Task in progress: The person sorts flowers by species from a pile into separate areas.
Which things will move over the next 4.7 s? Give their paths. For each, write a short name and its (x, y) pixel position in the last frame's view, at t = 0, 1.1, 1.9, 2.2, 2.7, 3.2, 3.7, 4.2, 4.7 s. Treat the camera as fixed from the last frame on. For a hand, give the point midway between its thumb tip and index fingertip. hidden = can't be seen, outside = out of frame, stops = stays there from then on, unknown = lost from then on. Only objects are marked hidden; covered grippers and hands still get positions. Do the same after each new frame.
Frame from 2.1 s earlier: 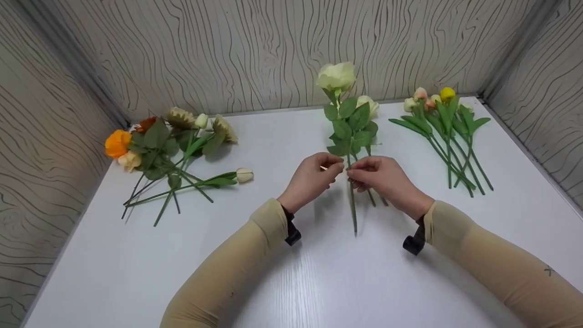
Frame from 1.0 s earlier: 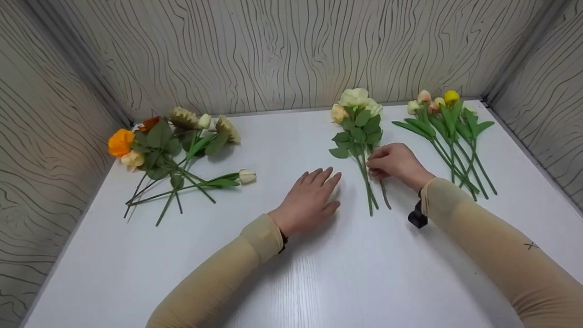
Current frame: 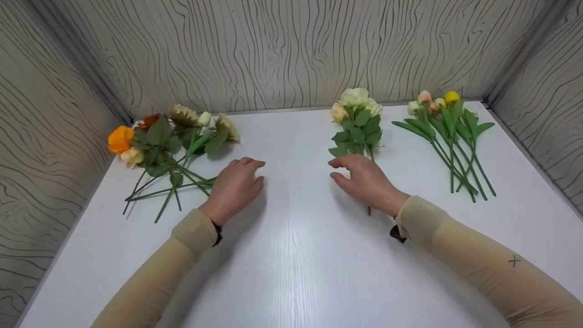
pinkish-white tulip: (191, 185) (196, 185) (268, 160) (291, 156) (303, 157) (358, 141) (448, 134) (452, 143) (450, 143)
left hand: (271, 179) (199, 192) (274, 174) (299, 166) (312, 165) (349, 178) (407, 228) unknown
right hand: (337, 178) (278, 228) (298, 212) (305, 197) (316, 196) (373, 172) (452, 156) (459, 169) (459, 165)

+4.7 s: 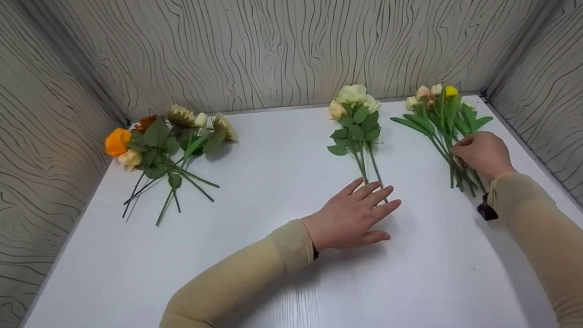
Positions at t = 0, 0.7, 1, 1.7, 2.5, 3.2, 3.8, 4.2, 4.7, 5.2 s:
white tulip: (185, 161) (185, 161) (185, 161) (183, 162) (188, 156) (281, 149) (307, 152) (331, 147) (442, 123) (465, 145)
left hand: (400, 226) (276, 180) (207, 174) (189, 179) (192, 171) (288, 160) (313, 160) (328, 166) (397, 219) (408, 237)
right hand: (458, 160) (389, 158) (342, 173) (263, 230) (281, 217) (301, 194) (315, 191) (342, 180) (442, 148) (467, 158)

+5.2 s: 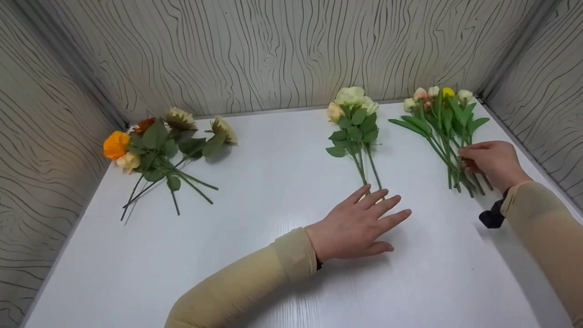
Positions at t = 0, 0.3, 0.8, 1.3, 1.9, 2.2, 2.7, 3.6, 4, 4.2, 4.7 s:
cream sunflower: (187, 159) (187, 159) (187, 159) (187, 159) (187, 159) (187, 159) (186, 160) (256, 143) (314, 151) (323, 158) (326, 161)
right hand: (464, 159) (462, 164) (462, 162) (445, 150) (344, 170) (289, 206) (280, 219) (313, 185) (328, 160) (330, 165) (332, 168)

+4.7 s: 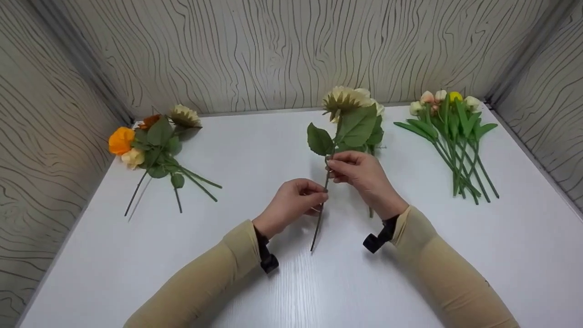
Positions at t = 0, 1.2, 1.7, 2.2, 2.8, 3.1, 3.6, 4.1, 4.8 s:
cream sunflower: (329, 164) (268, 157) stops
cream sunflower: (157, 156) (157, 156) (157, 156) (158, 152) (160, 148) (210, 135) (323, 141) (342, 152) (339, 158)
left hand: (334, 204) (274, 183) (175, 171) unknown
right hand: (335, 170) (328, 178) (315, 190) (307, 193) (315, 189) (323, 178) (345, 152) (348, 156) (346, 157)

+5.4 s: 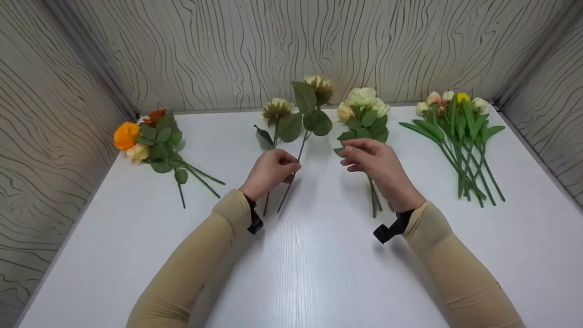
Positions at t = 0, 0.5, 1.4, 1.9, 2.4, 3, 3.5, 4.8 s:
cream sunflower: (302, 146) (292, 151) stops
orange rose: (168, 156) (168, 156) (168, 156) (168, 156) (167, 154) (164, 155) (193, 131) (334, 164)
left hand: (308, 175) (293, 176) (231, 163) (183, 172) (189, 169) (179, 165) (211, 148) (339, 187)
right hand: (351, 154) (349, 155) (330, 176) (292, 206) (284, 213) (293, 211) (309, 198) (337, 165)

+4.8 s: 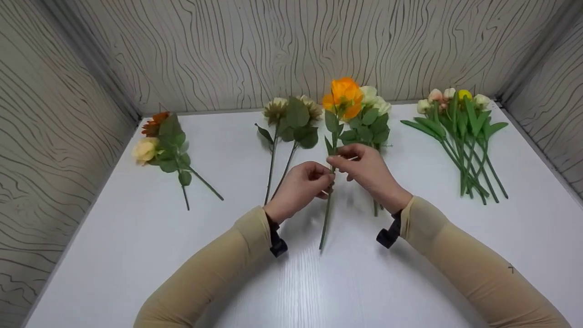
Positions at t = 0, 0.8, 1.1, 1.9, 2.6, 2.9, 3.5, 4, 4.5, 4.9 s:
orange rose: (333, 162) (343, 159) (345, 158) (393, 140) (385, 148) stops
peach rose: (179, 162) (179, 162) (179, 162) (179, 162) (179, 162) (179, 162) (179, 162) (179, 162) (167, 167) (167, 156)
left hand: (340, 185) (349, 194) (351, 192) (379, 221) (368, 220) (340, 198) (213, 166) (198, 180) (197, 182) (199, 171)
right hand: (338, 163) (345, 165) (352, 162) (404, 141) (395, 156) (400, 152) (355, 154) (283, 215) (285, 218) (298, 209)

